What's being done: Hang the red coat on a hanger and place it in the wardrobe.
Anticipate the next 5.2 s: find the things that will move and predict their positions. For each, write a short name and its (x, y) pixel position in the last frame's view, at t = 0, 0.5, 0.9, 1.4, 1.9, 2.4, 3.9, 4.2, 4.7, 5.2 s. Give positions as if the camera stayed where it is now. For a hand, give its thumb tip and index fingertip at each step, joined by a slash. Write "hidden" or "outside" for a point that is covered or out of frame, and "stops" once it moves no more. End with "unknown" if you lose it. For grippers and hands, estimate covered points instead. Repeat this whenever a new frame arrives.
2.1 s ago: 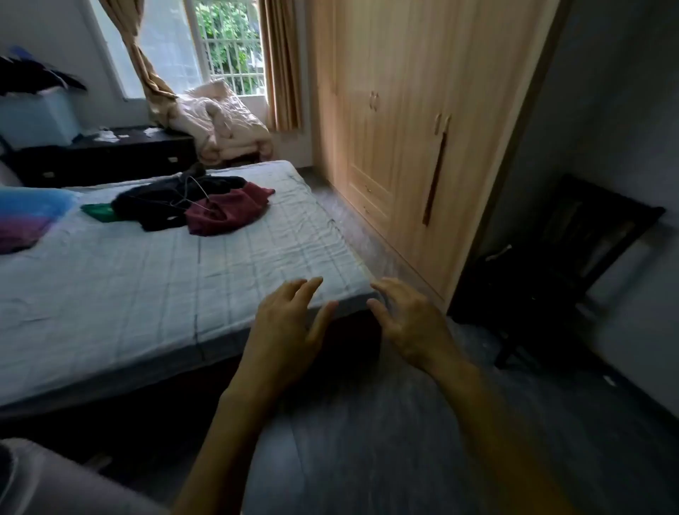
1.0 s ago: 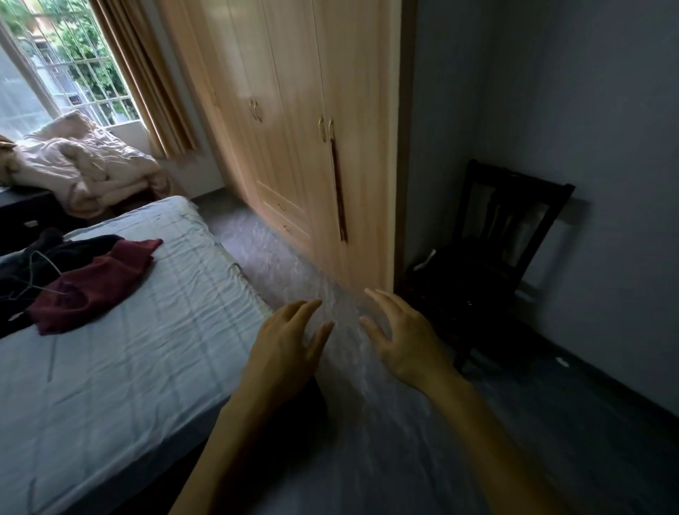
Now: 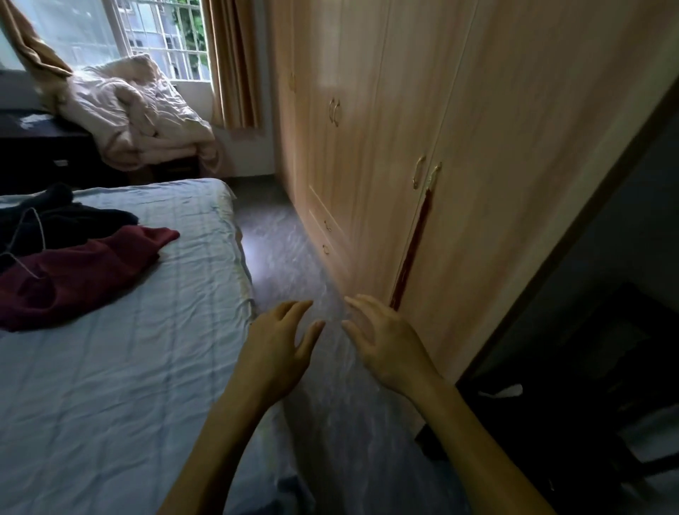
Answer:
red coat: (76, 276) (76, 276) (76, 276) (76, 276) (76, 276) (76, 276) (76, 276) (76, 276) (75, 279) (96, 274)
teal wire hanger: (21, 260) (21, 260) (21, 260) (21, 260) (21, 260) (21, 260) (21, 260) (21, 260) (30, 254) (52, 255)
left hand: (324, 321)/(311, 299) (336, 218)/(317, 215) (279, 197)/(265, 194) (233, 161)/(221, 167) (214, 144)/(201, 147) (179, 142)/(165, 145) (67, 173)/(55, 181) (48, 222)/(31, 231) (67, 256)/(57, 261) (96, 272)/(85, 274)
right hand: (343, 319)/(345, 293) (347, 211)/(341, 199) (291, 190)/(283, 187) (243, 162)/(238, 161) (222, 140)/(215, 142) (187, 140)/(177, 140) (69, 178)/(58, 184) (42, 218)/(31, 223) (16, 257)/outside (27, 251)/(37, 255)

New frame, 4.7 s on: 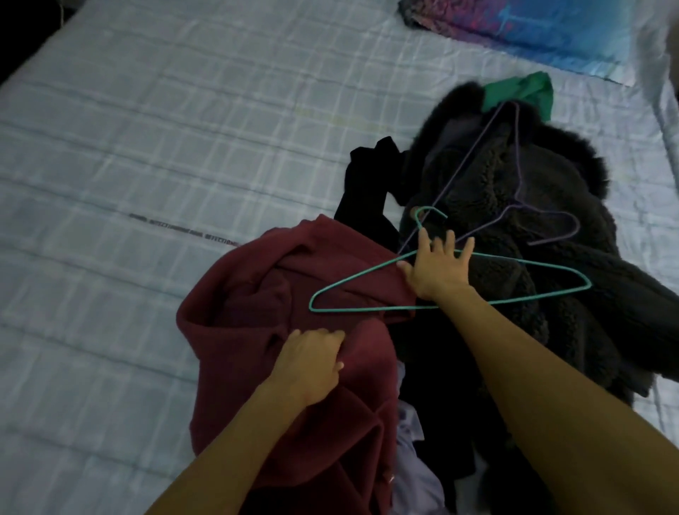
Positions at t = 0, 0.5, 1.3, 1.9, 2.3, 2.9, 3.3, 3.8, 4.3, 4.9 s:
red coat: (292, 356) (274, 404) (275, 418) hidden hidden hidden hidden hidden hidden hidden
teal wire hanger: (440, 274) (347, 329) (333, 460) hidden hidden hidden hidden hidden hidden hidden
left hand: (342, 354)/(342, 331) (184, 434)/(190, 404) (159, 412)/(165, 403) unknown
right hand: (400, 259)/(426, 228) (308, 289)/(320, 304) (290, 422)/(310, 460) unknown

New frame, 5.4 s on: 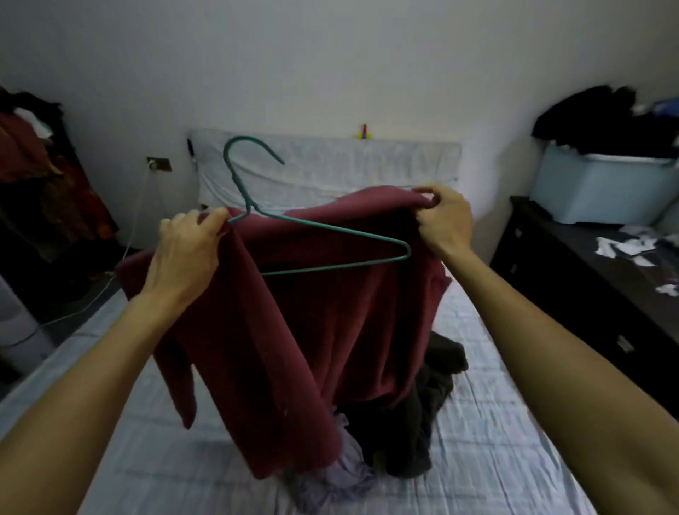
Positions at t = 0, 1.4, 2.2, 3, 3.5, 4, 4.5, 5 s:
red coat: (292, 329) (318, 356) (367, 291) (413, 285) (389, 305) (379, 315) (381, 318) (380, 320)
teal wire hanger: (265, 234) (328, 235) (377, 154) (401, 148) (396, 178) (367, 181) (376, 190) (413, 187)
left hand: (213, 232)/(219, 214) (281, 233)/(291, 219) (306, 127)/(313, 117) (343, 110)/(353, 139) (356, 125)/(351, 164) (347, 196)/(339, 172) (330, 191)/(303, 212) (355, 179)/(330, 200)
right hand: (415, 209)/(411, 191) (395, 256)/(379, 235) (445, 176)/(444, 172) (490, 168)/(494, 163) (498, 184)/(500, 201) (459, 188)/(454, 182) (459, 203)/(452, 195) (463, 153)/(461, 188)

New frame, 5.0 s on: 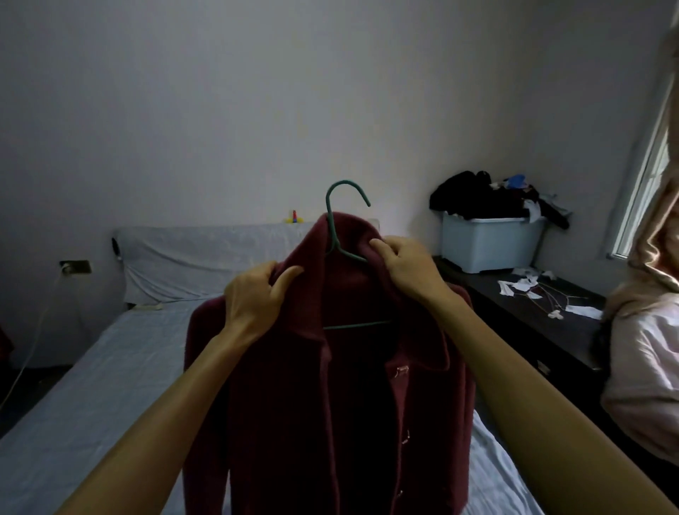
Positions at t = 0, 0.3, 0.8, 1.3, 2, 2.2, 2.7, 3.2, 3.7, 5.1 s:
red coat: (334, 377) (332, 382) (370, 409) outside hidden hidden hidden hidden hidden hidden
teal wire hanger: (342, 265) (336, 273) (435, 288) outside hidden hidden hidden hidden hidden hidden
left hand: (297, 265)/(278, 284) (293, 274)/(274, 293) (384, 288)/(351, 301) outside/(628, 352) unknown
right hand: (372, 238)/(375, 262) (374, 248)/(369, 239) (480, 287)/(483, 261) outside unknown

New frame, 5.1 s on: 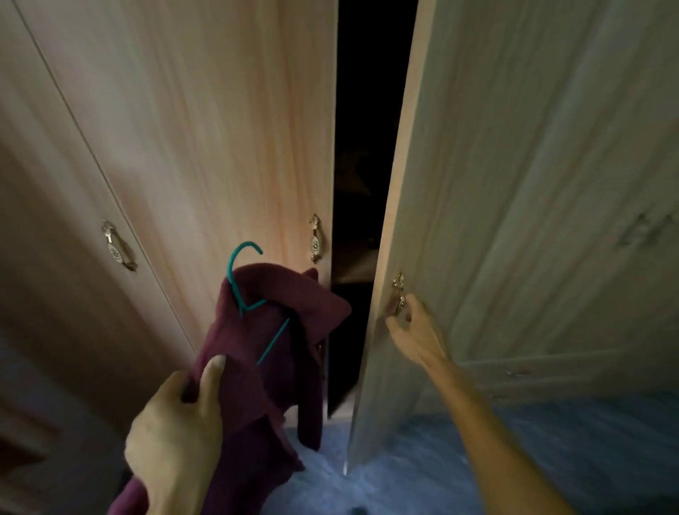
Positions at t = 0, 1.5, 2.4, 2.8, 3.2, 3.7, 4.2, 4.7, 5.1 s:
red coat: (255, 382) (437, 437) (291, 299) (305, 315) (299, 369) (209, 507) outside (53, 372) (260, 68)
teal wire hanger: (249, 308) (635, 340) (313, 167) (356, 191) (359, 277) outside hidden hidden outside
wooden wardrobe door: (435, 223) outside stops
wooden wardrobe door: (217, 159) (217, 159) outside (206, 18) outside outside outside hidden hidden
left hand: (224, 352)/(213, 399) (489, 341)/(462, 417) (253, 220)/(243, 283) (289, 249)/(281, 302) (272, 347)/(272, 408) outside unknown
right hand: (386, 316)/(394, 311) (593, 288)/(585, 249) (320, 105)/(339, 92) (311, 117)/(332, 101) (289, 162)/(316, 117) (60, 257)/(78, 245) outside outside outside

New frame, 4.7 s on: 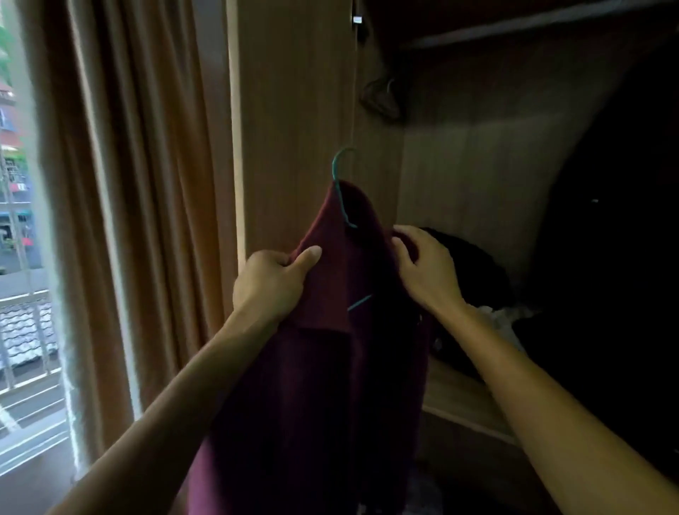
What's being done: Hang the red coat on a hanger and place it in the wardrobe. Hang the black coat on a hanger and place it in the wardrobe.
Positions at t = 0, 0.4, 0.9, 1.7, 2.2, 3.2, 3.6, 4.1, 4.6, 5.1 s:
red coat: (324, 366) (429, 271) (491, 198) (555, 141) (574, 137) (574, 205) (574, 205) (574, 205) (574, 205) hidden
teal wire hanger: (348, 228) (451, 113) (509, 74) (593, 3) outside (647, 12) (647, 12) (647, 12) hidden hidden
left hand: (320, 244)/(311, 278) (435, 128)/(415, 142) (497, 90)/(484, 107) (577, 48)/(560, 56) (607, 41)/(595, 44) (579, 90)/(578, 98) (534, 143)/(539, 141) (539, 222)/(541, 212) (544, 348)/(556, 338) outside
right hand: (395, 237)/(392, 227) (501, 176)/(506, 152) (543, 138)/(551, 117) (596, 89)/(603, 68) (604, 92)/(604, 77) (615, 99)/(624, 86) (564, 156)/(570, 141) (567, 221)/(570, 208) (598, 364)/(607, 352) outside

